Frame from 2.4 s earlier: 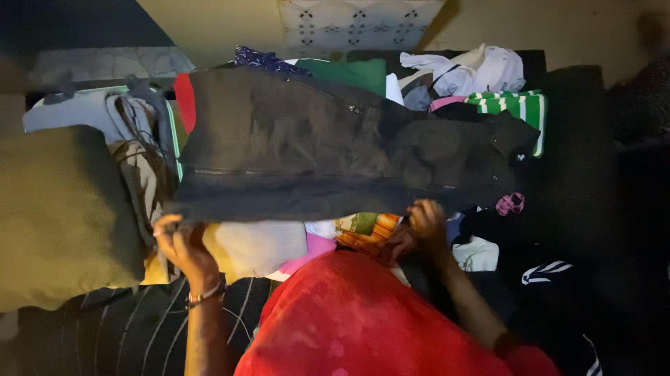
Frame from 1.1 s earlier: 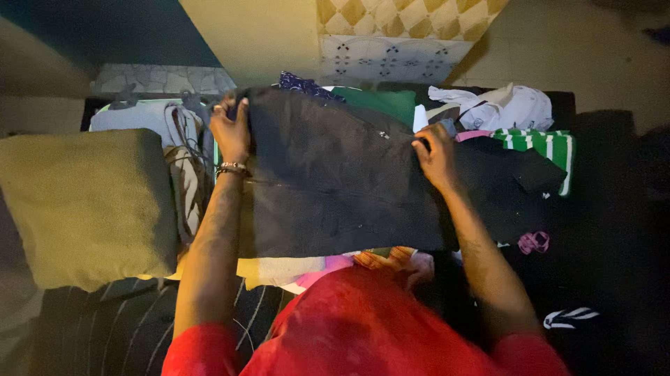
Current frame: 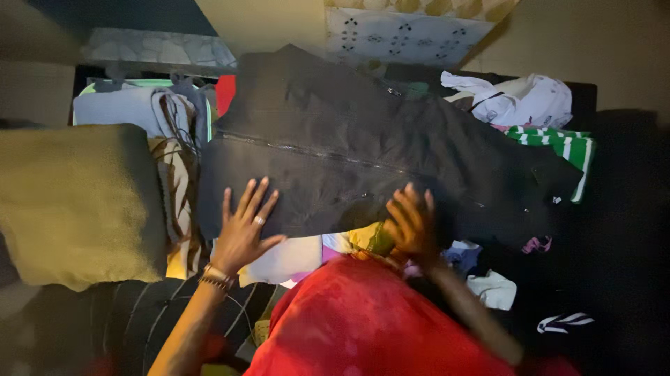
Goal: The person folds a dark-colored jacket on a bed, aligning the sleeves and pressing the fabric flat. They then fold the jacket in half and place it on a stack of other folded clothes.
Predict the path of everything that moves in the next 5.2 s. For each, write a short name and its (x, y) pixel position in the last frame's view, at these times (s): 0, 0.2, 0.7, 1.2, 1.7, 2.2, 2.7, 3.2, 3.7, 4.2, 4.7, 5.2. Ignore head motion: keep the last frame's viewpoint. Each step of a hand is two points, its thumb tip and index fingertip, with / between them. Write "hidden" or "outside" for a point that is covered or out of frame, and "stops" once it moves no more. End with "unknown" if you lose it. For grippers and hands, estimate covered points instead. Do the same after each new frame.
dark gray jacket: (361, 162) (360, 162) (352, 172) (346, 180) (353, 160) (356, 153) (353, 159) (351, 159) (344, 162) (349, 161) (358, 165) (361, 163)
left hand: (284, 236)/(273, 190) (238, 228)/(249, 199) (206, 227)/(213, 217) (194, 236)/(206, 223) (222, 105)/(205, 80) (213, 90)/(204, 84) (216, 88)/(208, 91) (221, 105)/(197, 76) (330, 158)/(312, 119) (329, 157)/(312, 117) (331, 156)/(312, 119) (311, 139)/(279, 110)
right hand: (388, 224)/(394, 199) (389, 232)/(393, 205) (442, 243)/(417, 222) (442, 231)/(435, 221) (453, 161)/(461, 160) (449, 152)/(451, 153) (419, 167)/(430, 155) (420, 146)/(425, 152) (356, 179)/(359, 148) (461, 199)/(471, 184) (483, 163)/(491, 163) (479, 163)/(482, 159)

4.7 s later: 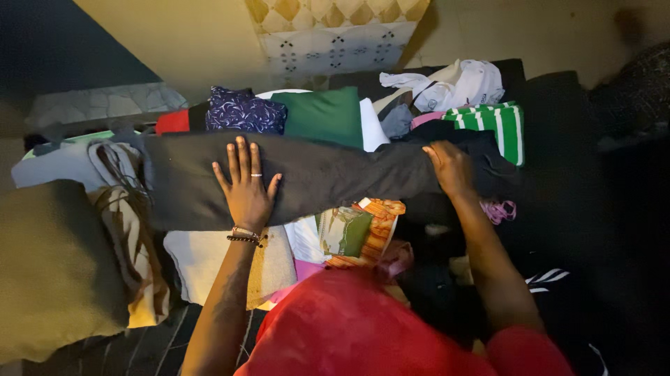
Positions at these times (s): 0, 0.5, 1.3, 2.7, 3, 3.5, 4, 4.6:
left hand: (280, 175)/(252, 143) (256, 162)/(217, 142) (260, 162)/(220, 142) (258, 164)/(216, 144) (260, 182)/(236, 152) (271, 182)/(267, 153) (212, 178)/(170, 160) (248, 221)/(236, 191)
right hand: (425, 150)/(432, 148) (424, 150)/(426, 146) (512, 149)/(503, 143) (303, 189)/(305, 149) (310, 180)/(312, 145) (311, 181)/(313, 148) (311, 183)/(311, 149) (273, 200)/(264, 168)

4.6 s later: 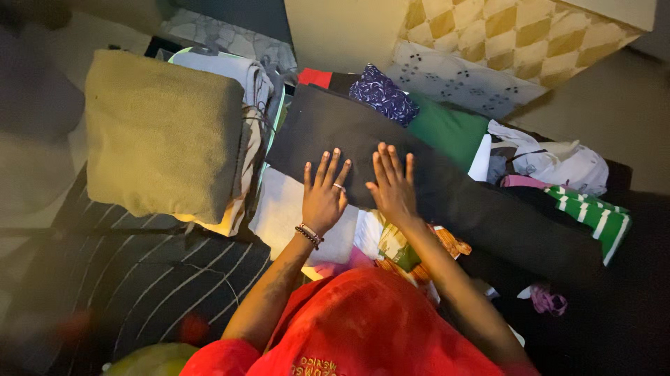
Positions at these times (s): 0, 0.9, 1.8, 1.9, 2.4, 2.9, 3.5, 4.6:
dark gray jacket: (403, 172) (399, 173) (418, 183) (418, 185) (417, 185) (421, 187) (419, 177) (426, 180)
left hand: (344, 190)/(349, 160) (299, 152)/(282, 141) (382, 211)/(407, 184) (383, 210)/(406, 183) (366, 202)/(384, 173) (344, 203)/(368, 179) (353, 198)/(362, 189) (380, 176)/(362, 162)
right hand: (370, 183)/(380, 151) (373, 179)/(389, 149) (444, 174)/(431, 158) (422, 177)/(430, 159) (410, 172)/(431, 162) (378, 135)/(400, 110) (373, 112)/(384, 103) (470, 186)/(489, 170)

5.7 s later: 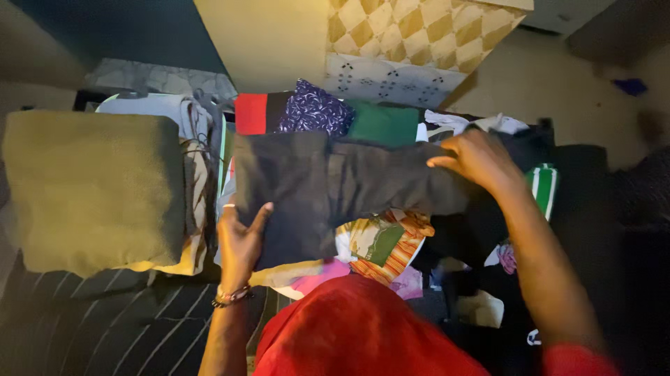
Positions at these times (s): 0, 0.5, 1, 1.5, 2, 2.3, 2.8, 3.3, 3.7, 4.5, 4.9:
dark gray jacket: (351, 186) (316, 188) (344, 178) (362, 172) (375, 171) (375, 167) (381, 166) (380, 166) (406, 160) (340, 180) (335, 187)
left hand: (270, 207)/(249, 203) (250, 224)/(227, 221) (307, 239)/(276, 209) (339, 222)/(335, 183) (341, 143)/(329, 139) (334, 140)/(325, 141) (338, 143)/(326, 142) (315, 155)/(312, 156) (359, 183)/(348, 154) (286, 196)/(321, 185) (303, 204)/(319, 195)
right hand: (433, 168)/(446, 153) (380, 147)/(375, 130) (292, 227)/(290, 181) (368, 174)/(363, 161) (378, 162)/(378, 152) (362, 190)/(376, 165) (338, 237)/(339, 202) (359, 220)/(360, 188) (430, 190)/(433, 172) (389, 197)/(369, 188) (396, 193)/(367, 184)

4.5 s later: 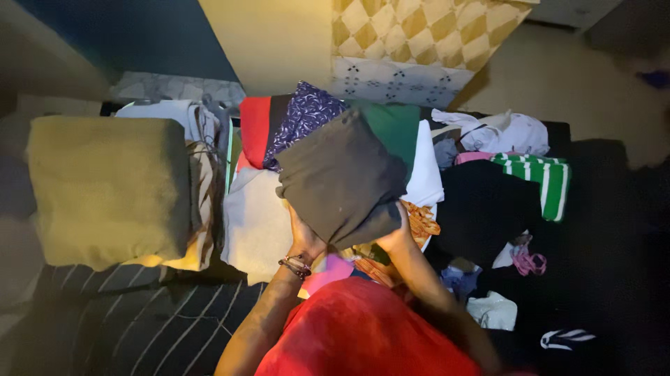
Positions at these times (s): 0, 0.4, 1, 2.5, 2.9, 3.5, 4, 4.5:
dark gray jacket: (341, 180) (336, 186) (344, 191) (294, 204) (287, 205) stops
left hand: (288, 197)/(322, 185) (304, 203)/(321, 194) (328, 217)/(325, 201) (258, 204)/(245, 196) (262, 187)/(242, 180) (258, 168)/(243, 173) (259, 171)/(244, 175) (255, 173)/(243, 179)
right hand: (391, 195)/(371, 187) (397, 191)/(368, 183) (379, 212)/(361, 209) (336, 192)/(350, 166) (311, 189)/(311, 167) (321, 178)/(325, 172) (301, 186)/(311, 182) (321, 179)/(325, 180)

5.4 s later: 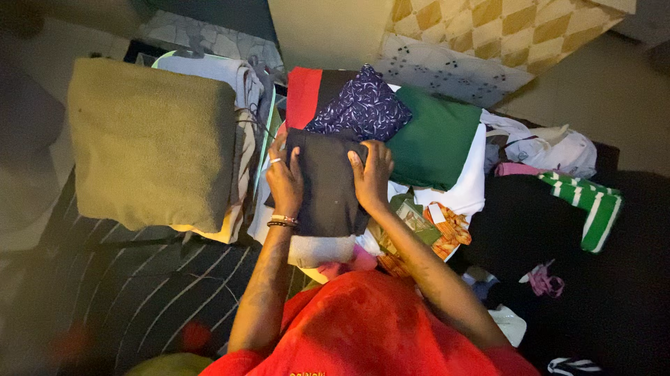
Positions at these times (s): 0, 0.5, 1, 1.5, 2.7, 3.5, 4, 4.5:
dark gray jacket: (325, 183) (325, 180) (318, 185) (317, 187) (323, 177) (309, 175) (302, 175) (295, 179)
left hand: (295, 150)/(280, 137) (291, 181)/(289, 170) (280, 220)/(281, 222) (271, 222)/(269, 229) (344, 175)/(324, 137) (315, 167)/(291, 135) (325, 171)/(305, 135) (334, 171)/(307, 138)
right hand: (350, 154)/(362, 142) (351, 152)/(362, 142) (354, 155)/(364, 146) (354, 155)/(364, 148) (353, 186)/(365, 168) (329, 174)/(348, 155) (338, 182)/(349, 161) (338, 180)/(334, 170)

